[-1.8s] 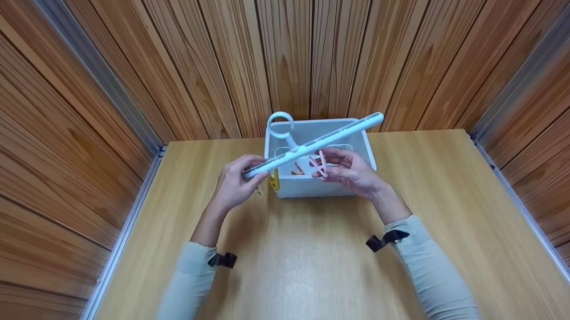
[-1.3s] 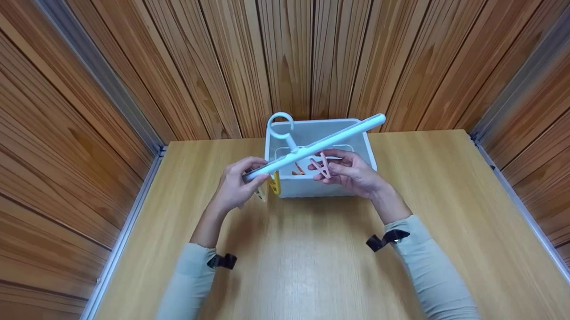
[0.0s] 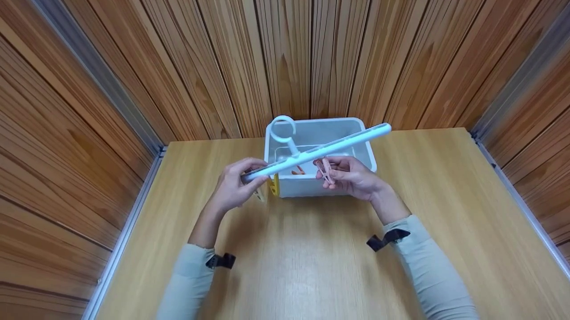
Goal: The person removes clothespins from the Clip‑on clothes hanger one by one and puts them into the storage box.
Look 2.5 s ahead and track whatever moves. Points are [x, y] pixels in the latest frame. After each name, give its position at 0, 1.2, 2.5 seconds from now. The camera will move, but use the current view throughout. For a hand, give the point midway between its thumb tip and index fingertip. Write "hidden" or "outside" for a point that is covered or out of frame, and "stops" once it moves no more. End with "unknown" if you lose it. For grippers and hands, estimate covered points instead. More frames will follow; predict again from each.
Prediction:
light blue clip-on hanger: [316, 153] [311, 152] [297, 138]
pink clothespin: [326, 172] [326, 166] [330, 158]
right hand: [325, 169] [326, 163] [332, 157]

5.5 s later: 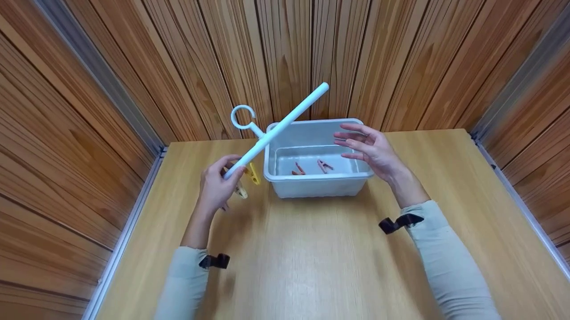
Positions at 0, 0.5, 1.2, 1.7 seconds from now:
light blue clip-on hanger: [276, 131] [277, 131] [293, 145] [307, 162]
left hand: [248, 163] [247, 159] [256, 165] [269, 170]
right hand: [347, 134] [351, 137] [350, 145] [349, 158]

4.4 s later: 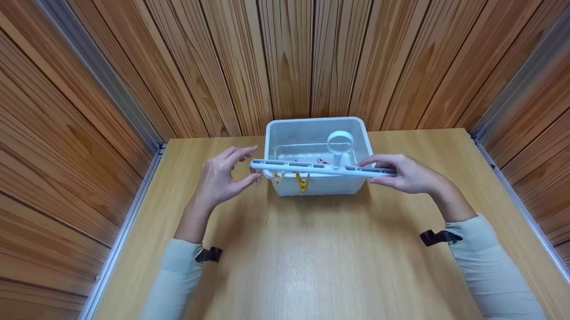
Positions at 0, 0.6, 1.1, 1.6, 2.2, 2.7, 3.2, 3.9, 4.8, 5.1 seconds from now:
light blue clip-on hanger: [322, 169] [326, 163] [325, 156] [322, 154] [322, 155] [321, 154] [320, 155] [320, 158] [325, 165] [324, 170]
pink clothespin: [256, 175] [259, 166] [262, 160] [261, 159] [259, 158] [258, 155] [256, 154] [252, 155] [253, 161] [257, 167]
cream clothespin: [278, 179] [287, 172] [286, 165] [284, 164] [283, 163] [283, 163] [282, 163] [282, 165] [287, 175] [286, 181]
left hand: [264, 163] [253, 160] [255, 160] [259, 160] [264, 158] [261, 154] [262, 153] [257, 151] [258, 162] [264, 169]

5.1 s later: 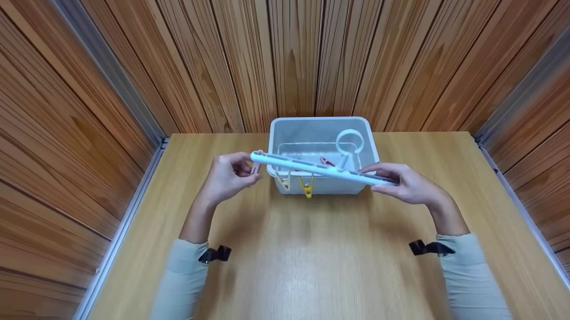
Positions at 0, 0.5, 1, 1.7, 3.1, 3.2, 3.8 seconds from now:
light blue clip-on hanger: [322, 171] [330, 165] [339, 159] [353, 158] [364, 158] stops
pink clothespin: [256, 165] [259, 162] [262, 161] [272, 145] [284, 131] [283, 129] [299, 169]
cream clothespin: [284, 180] [290, 174] [299, 166] [314, 164] [323, 160] stops
left hand: [263, 168] [264, 163] [267, 162] [277, 146] [290, 133] stops
right hand: [372, 181] [378, 179] [387, 177] [401, 179] [408, 181] stops

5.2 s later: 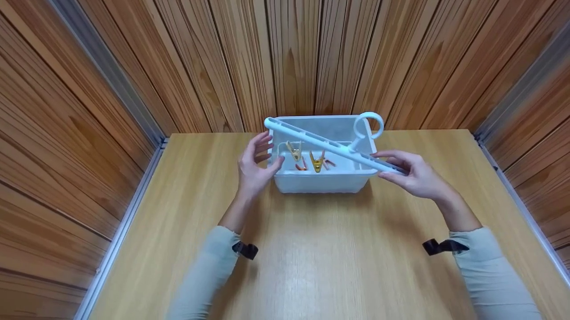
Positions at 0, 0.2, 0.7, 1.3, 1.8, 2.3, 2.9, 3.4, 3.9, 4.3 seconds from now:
cream clothespin: [295, 152] [293, 150] [290, 145] [287, 148] [285, 149] [284, 149] [283, 151] [285, 154] [288, 156] [292, 155]
left hand: [280, 145] [283, 148] [287, 149] [291, 147] [290, 146] [289, 145] [288, 148] [291, 154] [293, 157] [298, 159]
right hand: [382, 167] [378, 166] [373, 165] [371, 168] [370, 169] [370, 170] [372, 172] [374, 176] [376, 178] [379, 175]

